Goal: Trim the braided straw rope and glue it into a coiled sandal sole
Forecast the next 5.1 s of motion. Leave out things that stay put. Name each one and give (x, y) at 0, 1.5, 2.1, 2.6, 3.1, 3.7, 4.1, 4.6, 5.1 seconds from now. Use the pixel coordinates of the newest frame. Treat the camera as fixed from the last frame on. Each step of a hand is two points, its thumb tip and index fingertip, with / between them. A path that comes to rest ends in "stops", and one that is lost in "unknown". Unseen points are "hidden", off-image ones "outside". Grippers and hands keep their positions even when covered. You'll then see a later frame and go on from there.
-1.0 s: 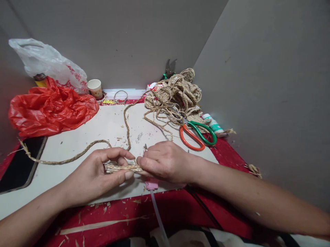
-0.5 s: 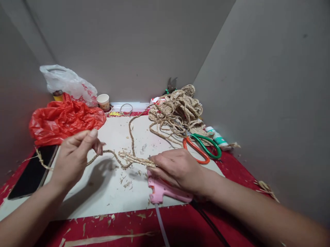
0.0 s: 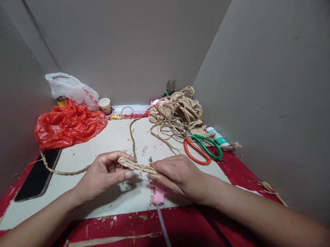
braided straw rope coil: (138, 167) (137, 178) (139, 172) (142, 162) (139, 168) (139, 180) (137, 176) (136, 162) (124, 155)
left hand: (134, 174)/(134, 164) (139, 178)/(137, 181) (139, 173)/(137, 173) (137, 165)/(133, 175) (117, 148)/(116, 139) (141, 181)/(142, 183) (139, 179)/(139, 177) (139, 163)/(141, 161) (131, 156)/(131, 157)
right hand: (151, 176)/(158, 181) (145, 189)/(155, 195) (146, 183)/(153, 188) (151, 173)/(157, 177) (149, 176)/(157, 178) (146, 187)/(148, 181) (148, 181)/(145, 177) (149, 173)/(147, 171) (171, 194)/(165, 182)

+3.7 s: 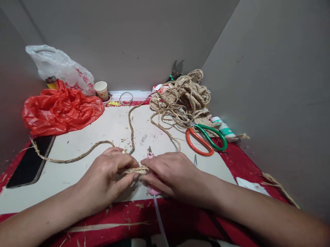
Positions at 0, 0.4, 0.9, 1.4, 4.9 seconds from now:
braided straw rope coil: (135, 170) (133, 167) (132, 152) (120, 144) (130, 148)
pink hot glue gun: (153, 189) (153, 189) (153, 189) (153, 189) (174, 172)
left hand: (137, 172)/(138, 175) (135, 171)/(135, 168) (136, 154)/(138, 151) (127, 145)/(127, 147) (133, 150)/(131, 153)
right hand: (143, 178)/(145, 171) (145, 172)/(142, 168) (147, 164)/(145, 161) (169, 184)/(163, 172) (167, 182)/(148, 165)

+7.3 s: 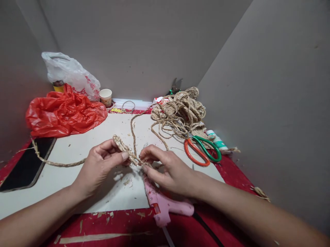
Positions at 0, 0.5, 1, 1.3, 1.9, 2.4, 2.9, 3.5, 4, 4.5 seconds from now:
braided straw rope coil: (128, 151) (126, 151) (125, 151) (127, 153) (136, 158) (139, 169) (139, 169) (128, 177) (130, 176) (133, 179)
left hand: (130, 153)/(129, 152) (130, 154)/(126, 155) (128, 150)/(123, 152) (125, 151)/(123, 152) (130, 150)/(132, 146) (137, 172)/(137, 174) (139, 169)/(138, 173) (135, 163)/(138, 158) (138, 168)/(137, 157) (139, 162)/(135, 161)
right hand: (146, 167)/(141, 162) (147, 169)/(142, 167) (136, 169)/(139, 166) (136, 163)/(139, 163) (147, 163)/(147, 161) (144, 174)/(143, 170) (145, 174)/(142, 172) (144, 173)/(142, 172) (141, 168)/(138, 162) (142, 165)/(140, 164)

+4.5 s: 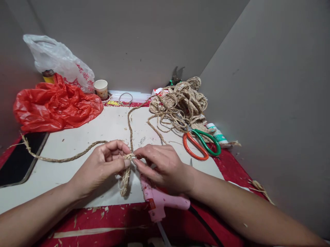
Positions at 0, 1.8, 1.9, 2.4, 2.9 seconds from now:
braided straw rope coil: (126, 176) (126, 160) (127, 162) (135, 165) (136, 168)
pink hot glue gun: (159, 199) (196, 172) (190, 170) (176, 169) (171, 168)
left hand: (133, 159)/(129, 157) (123, 145)/(120, 144) (125, 147)/(122, 145) (131, 154)/(128, 151) (133, 156)/(130, 153)
right hand: (136, 161)/(134, 161) (187, 183)/(170, 184) (177, 178)/(167, 183) (158, 178)/(146, 161) (155, 175)/(144, 163)

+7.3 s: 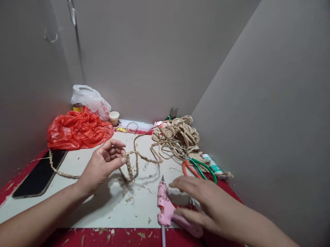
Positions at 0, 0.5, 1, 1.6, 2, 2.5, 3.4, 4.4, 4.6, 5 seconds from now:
braided straw rope coil: (129, 167) (130, 171) (130, 172) (127, 168) (133, 165) (142, 158) (134, 168) (137, 167) stops
left hand: (128, 157)/(123, 148) (130, 161)/(125, 153) (128, 162)/(123, 155) (126, 159)/(119, 155) (130, 160)/(126, 147) (125, 157)/(123, 164) (137, 164)/(132, 161) (136, 164)/(135, 161) stops
right hand: (177, 205)/(172, 193) (138, 164)/(134, 165) (136, 172)/(129, 168) (129, 175)/(125, 162) (134, 170)/(129, 155) (142, 164)/(139, 149) (139, 173)/(131, 162) (141, 168)/(135, 167) (141, 170)/(135, 170) (137, 173)/(135, 163)

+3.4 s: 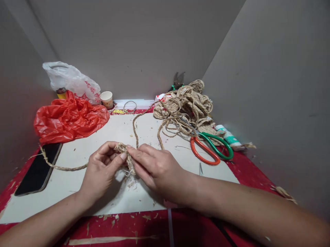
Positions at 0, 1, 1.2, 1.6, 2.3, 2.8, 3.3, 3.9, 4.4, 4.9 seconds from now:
braided straw rope coil: (128, 158) (130, 157) (131, 157) (130, 154) (131, 159) (132, 163) (134, 159) (133, 161) (134, 164) (131, 155)
left hand: (130, 153)/(125, 150) (129, 153)/(128, 149) (130, 154)/(129, 152) (130, 154)/(129, 151) (135, 164)/(131, 154) (137, 166)/(132, 161) (138, 168)/(134, 156) (137, 164)/(134, 162) (138, 166)/(133, 166) (130, 153)/(126, 152)
right hand: (133, 163)/(124, 151) (135, 158)/(128, 156) (136, 159)/(130, 160) (133, 162)/(131, 151) (136, 166)/(135, 159) (138, 171)/(136, 166) (139, 167)/(138, 162) (141, 160)/(137, 162) (140, 163)/(138, 169) (139, 171)/(137, 158)

